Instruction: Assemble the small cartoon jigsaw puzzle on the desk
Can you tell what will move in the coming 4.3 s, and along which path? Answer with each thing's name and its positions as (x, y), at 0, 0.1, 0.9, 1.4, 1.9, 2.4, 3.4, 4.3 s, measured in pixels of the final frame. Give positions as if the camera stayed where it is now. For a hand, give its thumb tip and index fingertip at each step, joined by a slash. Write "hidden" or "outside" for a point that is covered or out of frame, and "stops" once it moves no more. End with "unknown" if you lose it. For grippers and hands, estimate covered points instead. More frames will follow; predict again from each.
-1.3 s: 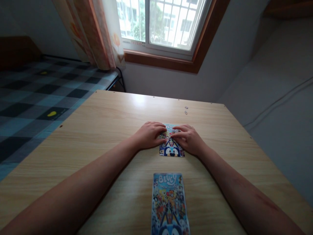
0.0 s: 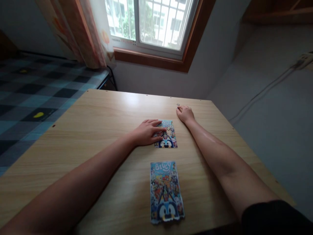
small jigsaw puzzle piece: (178, 108) (178, 109) (182, 122) (171, 127) (167, 129) hidden hidden hidden
small jigsaw puzzle piece: (178, 104) (178, 104) (178, 104) (178, 104) (178, 104) (178, 104) (177, 106) (178, 112)
left hand: (163, 139)/(167, 131) (163, 139)/(167, 131) (163, 139)/(166, 131) (160, 140)/(163, 131) (160, 140)/(163, 131) (160, 140)/(163, 131) (163, 138)/(166, 128) (162, 130)/(163, 121)
right hand: (177, 110)/(177, 109) (178, 110)/(177, 109) (180, 120)/(181, 116) (171, 128)/(170, 128) (168, 130)/(167, 131) (168, 130)/(169, 131) (178, 107)/(179, 105) (178, 111)/(177, 112)

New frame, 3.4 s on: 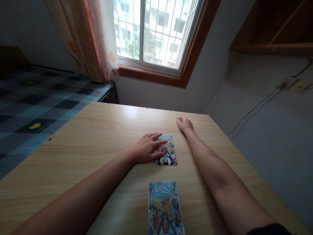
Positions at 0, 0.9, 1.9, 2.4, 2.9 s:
small jigsaw puzzle piece: (178, 119) (179, 125) (178, 139) (172, 144) (168, 145)
left hand: (164, 153)/(167, 141) (163, 143)/(164, 134) (162, 148)/(162, 145) (163, 151)/(163, 147) (163, 151)/(163, 147)
right hand: (178, 120)/(179, 118) (178, 124)/(178, 125) (178, 139)/(178, 135) (173, 145)/(170, 142) (171, 147)/(168, 146)

